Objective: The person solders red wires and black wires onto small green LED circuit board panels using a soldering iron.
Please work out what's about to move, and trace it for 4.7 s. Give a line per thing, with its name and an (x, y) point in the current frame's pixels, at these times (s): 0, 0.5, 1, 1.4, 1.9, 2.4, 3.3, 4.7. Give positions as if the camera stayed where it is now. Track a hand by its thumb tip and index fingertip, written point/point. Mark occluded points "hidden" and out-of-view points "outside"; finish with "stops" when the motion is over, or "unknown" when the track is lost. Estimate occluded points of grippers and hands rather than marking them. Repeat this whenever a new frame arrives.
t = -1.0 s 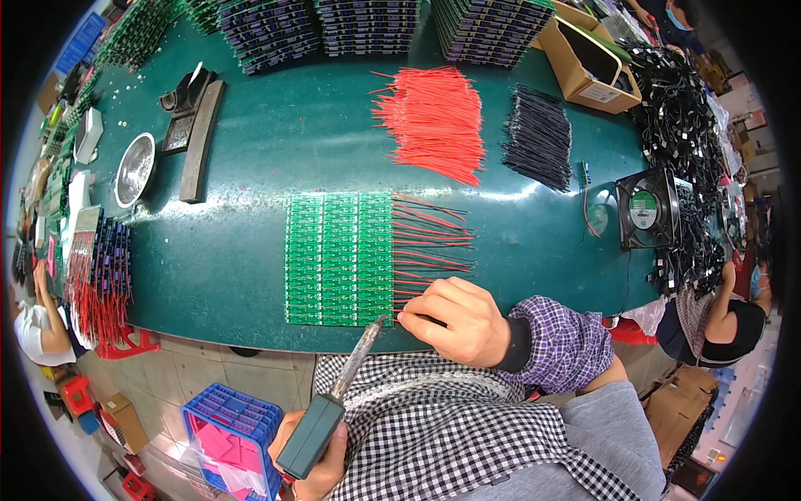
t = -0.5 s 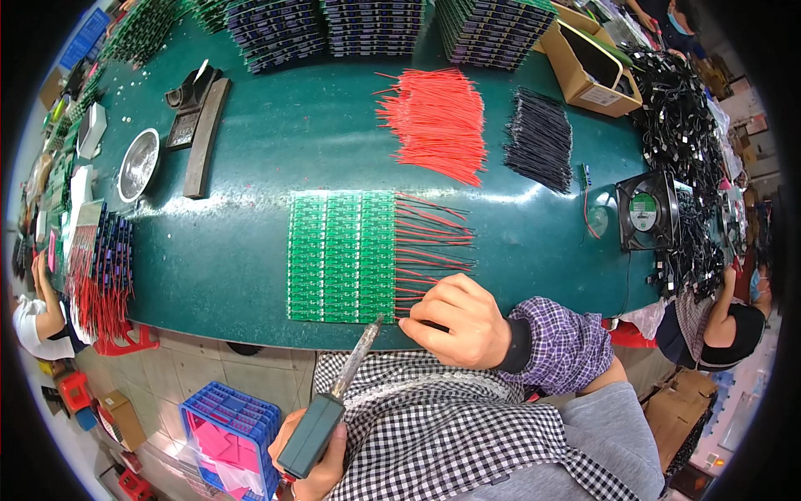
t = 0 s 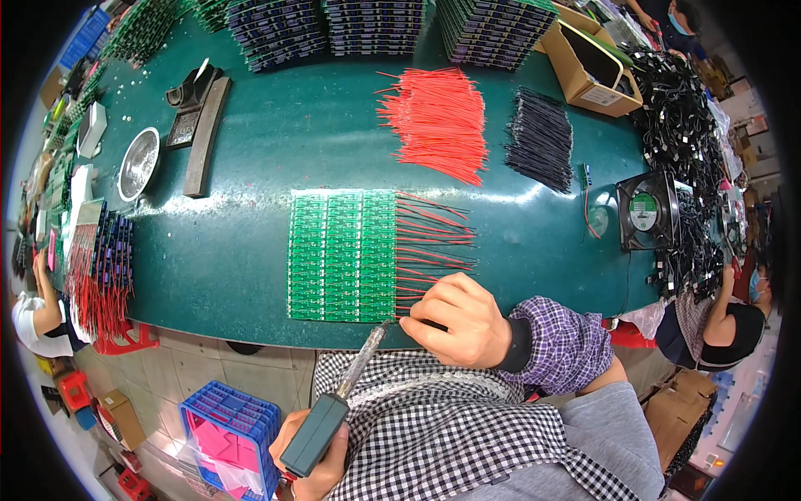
soldering iron with dark green handle: (327, 415) (327, 414) (318, 395) (312, 363) (304, 350) (263, 339) (278, 276) (284, 288)
left hand: (333, 429)/(309, 414) (336, 428)/(318, 419) (340, 418)/(318, 399) (334, 401)/(314, 382) (334, 390)/(308, 366) (296, 368)/(267, 342) (296, 349)/(281, 314) (303, 322)/(279, 311)
right hand: (421, 337)/(413, 323) (419, 335)/(411, 323) (423, 335)/(410, 321) (416, 330)/(403, 321) (424, 328)/(409, 321) (472, 300)/(466, 293) (439, 136)/(443, 133) (441, 131)/(442, 127)

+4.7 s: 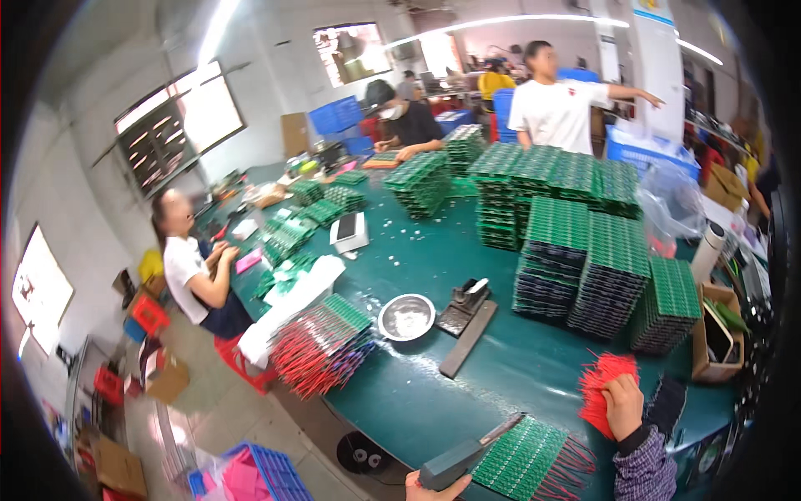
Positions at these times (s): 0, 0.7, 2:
right hand: (606, 393)/(608, 391) (608, 389)/(609, 387) (576, 404)/(580, 404)

